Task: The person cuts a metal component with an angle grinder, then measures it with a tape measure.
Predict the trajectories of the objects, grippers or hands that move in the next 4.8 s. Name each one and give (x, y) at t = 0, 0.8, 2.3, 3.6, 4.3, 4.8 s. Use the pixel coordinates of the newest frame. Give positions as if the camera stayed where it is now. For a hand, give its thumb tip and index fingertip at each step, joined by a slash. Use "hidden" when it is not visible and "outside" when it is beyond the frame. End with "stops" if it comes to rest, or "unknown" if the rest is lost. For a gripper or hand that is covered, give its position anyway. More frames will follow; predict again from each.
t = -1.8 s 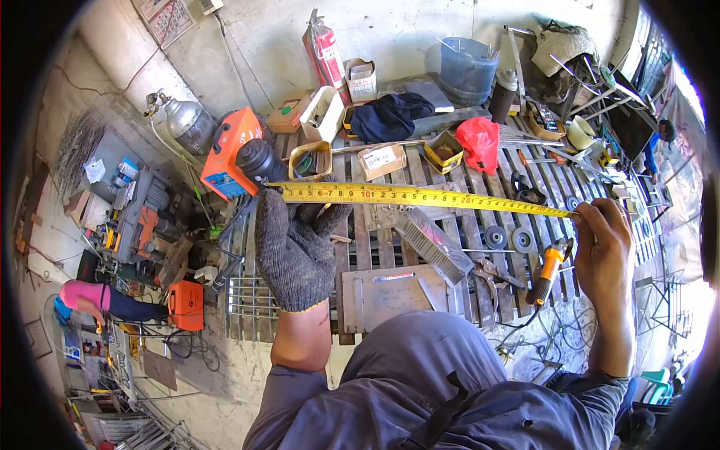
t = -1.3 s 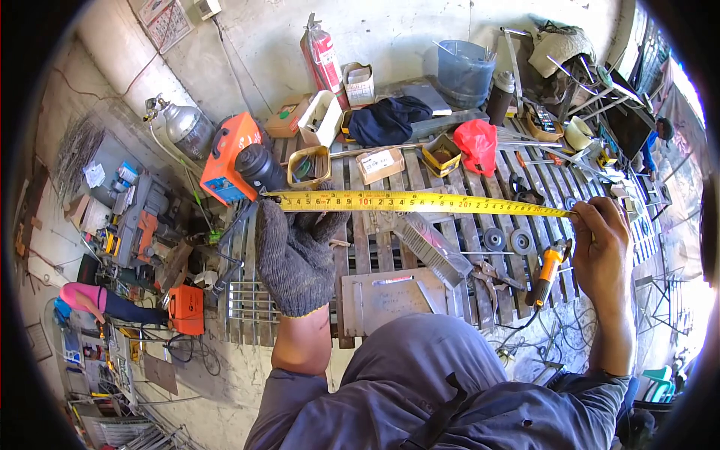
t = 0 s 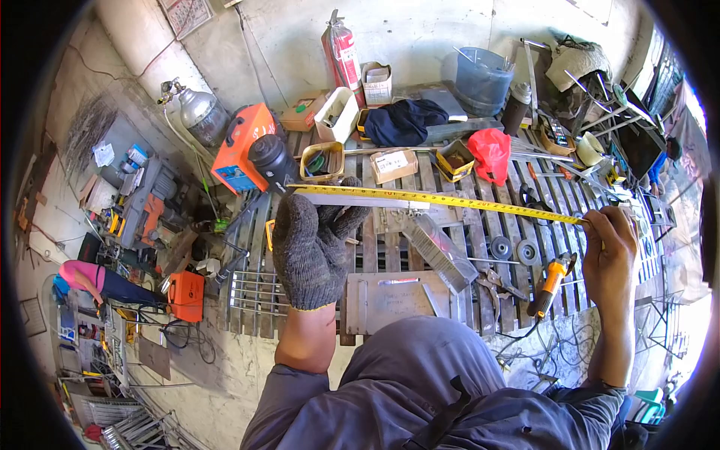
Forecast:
yellow tape measure: (450, 201) (452, 200) (452, 204) (448, 211) (456, 192) (484, 235)
short square metal tube: (362, 201) (366, 205) (373, 208) (369, 211) (380, 216) (390, 301)
left hand: (292, 204)/(312, 178) (280, 200)/(308, 171) (336, 207)/(328, 187) (293, 204)/(316, 181) (316, 211)/(329, 195) (374, 296)/(366, 291)
right hand: (591, 227)/(591, 217) (589, 222)/(590, 215) (580, 230)/(580, 225) (576, 231)/(577, 223) (577, 235)/(577, 229) (560, 294)/(560, 290)

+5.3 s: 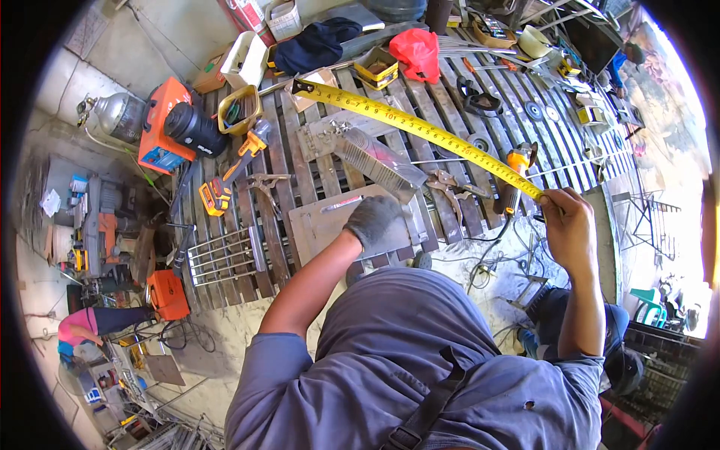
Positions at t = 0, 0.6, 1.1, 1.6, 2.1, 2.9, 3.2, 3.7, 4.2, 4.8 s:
yellow tape measure: (433, 134) (428, 146) (407, 139) (402, 139) (402, 140) (388, 108) (392, 116) (385, 137) stops
short square metal tube: (361, 197) (330, 155) (296, 162) (299, 163) (293, 163) (286, 146) (282, 149) stops
left hand: (393, 222)/(394, 213) (308, 168)/(295, 132) (251, 177)/(263, 143) (202, 181)/(244, 134) (198, 185)/(234, 135) (241, 162)/(244, 127) (246, 158)/(244, 131) (247, 161)/(247, 134) (232, 165)/(238, 134) (225, 160)/(237, 135)
right hand: (547, 200)/(546, 197) (563, 184)/(562, 181) (557, 160)/(554, 155) (566, 153)/(563, 147) (566, 148)/(564, 141) (558, 140)/(556, 135) (554, 139)/(552, 136) (542, 143)/(538, 135) stops

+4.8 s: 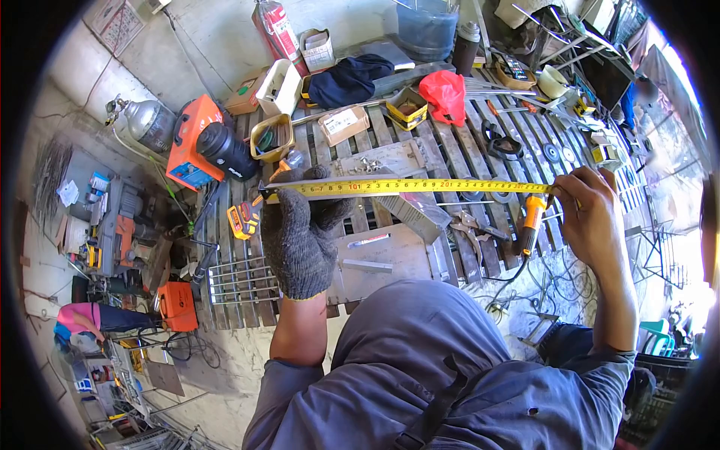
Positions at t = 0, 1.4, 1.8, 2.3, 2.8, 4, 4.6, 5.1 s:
yellow tape measure: (422, 186) (405, 253) (408, 244) (438, 253) stops
short square metal tube: (335, 196) (339, 290) (350, 288) (360, 286) (366, 285) (366, 285) (379, 270) (370, 263)
orange and black angle grinder: (532, 219) (532, 219) (532, 219) (535, 212) (527, 274) (483, 341) (464, 370) (458, 407)
left hand: (282, 195)/(292, 171) (318, 269)/(334, 267) (372, 288)/(366, 283) (383, 284)/(384, 265) (476, 351)/(488, 306) (431, 391)/(455, 364) (366, 277)/(361, 263) (358, 272)/(356, 258)
right hand: (562, 190)/(559, 185) (407, 255)/(428, 239) (413, 252)/(425, 230) (518, 218)/(546, 206) (525, 268)/(521, 259) (479, 334)/(478, 331) (468, 364)/(469, 353) (463, 404)/(466, 393)

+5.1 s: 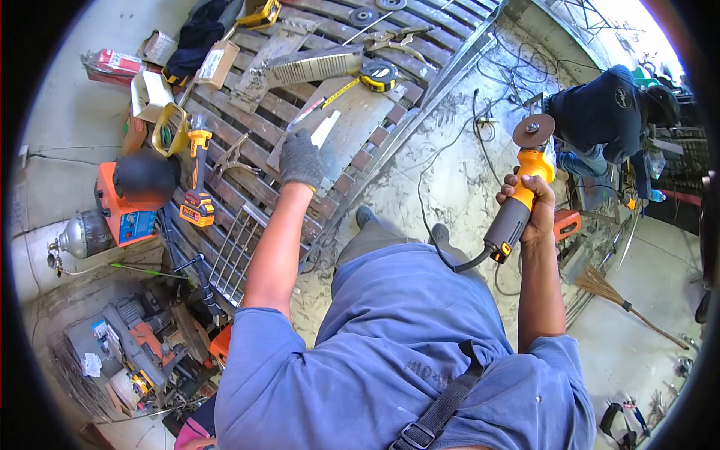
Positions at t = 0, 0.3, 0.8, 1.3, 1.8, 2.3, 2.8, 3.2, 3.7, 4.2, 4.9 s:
short square metal tube: (323, 132) (378, 152) (524, 251) (529, 275) (478, 285) (406, 282) (314, 225) stops
orange and black angle grinder: (523, 189) (573, 224) (610, 249) (619, 261) (499, 311) (366, 262) (348, 255) (345, 257) (347, 258) (346, 260) (339, 258)
left hand: (317, 147)/(306, 138) (413, 190)/(386, 166) (548, 286)/(527, 274) (539, 290)/(541, 260) (486, 301)/(475, 281) (402, 295)/(379, 264) (312, 237)/(304, 229) stops
right hand: (526, 177)/(518, 167) (566, 205)/(556, 187) (585, 215)/(574, 195) (596, 183)/(566, 157) (495, 196)/(455, 174) (397, 206)/(381, 198) (375, 244)/(371, 227) (365, 248)/(368, 226) (365, 249)/(368, 227) (363, 248)/(366, 229) (359, 246)/(360, 227)

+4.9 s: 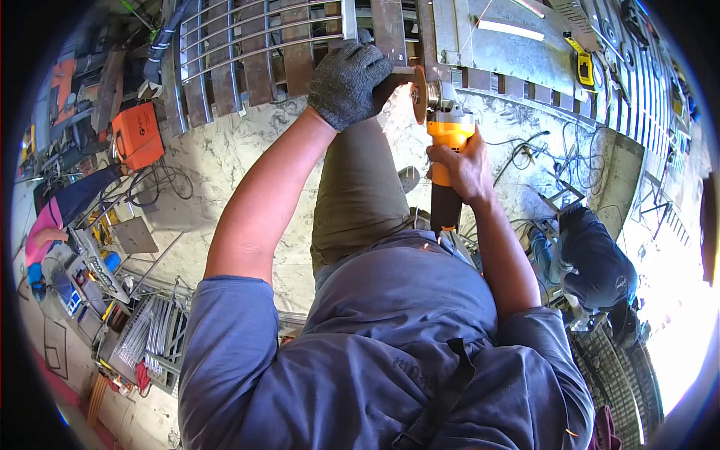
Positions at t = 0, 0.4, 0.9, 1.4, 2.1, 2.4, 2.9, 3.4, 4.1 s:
orange and black angle grinder: (448, 153) (446, 154) (446, 153) (446, 153) (447, 170) (455, 171) (445, 162) (446, 156) (445, 154)
right hand: (431, 149)/(445, 131) (430, 150)/(444, 131) (429, 149)/(444, 129) (429, 150)/(443, 130) (432, 169)/(444, 150) (441, 169)/(456, 146) (430, 155)/(445, 137) (428, 151)/(446, 132) (429, 148)/(445, 129)

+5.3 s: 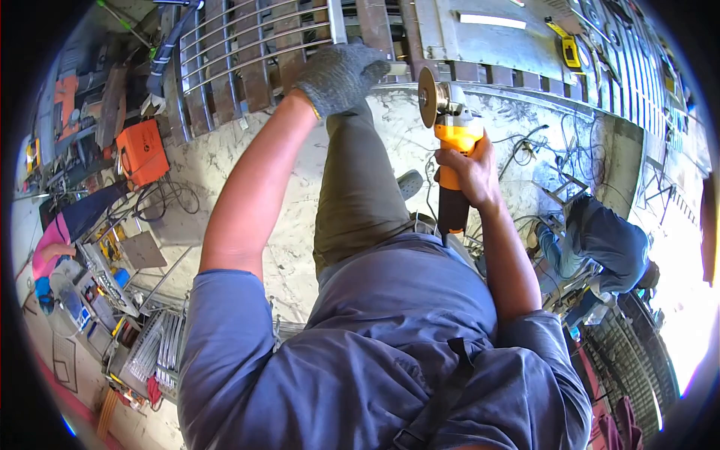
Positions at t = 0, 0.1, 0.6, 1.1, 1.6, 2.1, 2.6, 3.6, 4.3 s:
short square metal tube: (394, 69) (396, 68) (396, 67) (397, 67) (443, 101) (545, 234) (567, 273) (595, 329) (642, 126)
orange and black angle grinder: (456, 155) (456, 153) (441, 141) (444, 143) (544, 183) (589, 263) (600, 312) (627, 274) (653, 157)
left hand: (384, 69)/(382, 58) (382, 65)/(379, 56) (370, 78)/(380, 55) (378, 75)/(383, 57) (442, 116)/(428, 107) (543, 251)/(535, 233) (545, 290)/(583, 261) (580, 333)/(612, 331) (640, 139)/(641, 118)
right hand: (439, 153)/(452, 132) (438, 149)/(452, 129) (425, 137)/(441, 119) (428, 144)/(442, 125) (531, 209)/(582, 156) (565, 281)/(640, 243) (571, 322)/(649, 296) (645, 272)/(641, 249) (661, 154)/(646, 144)

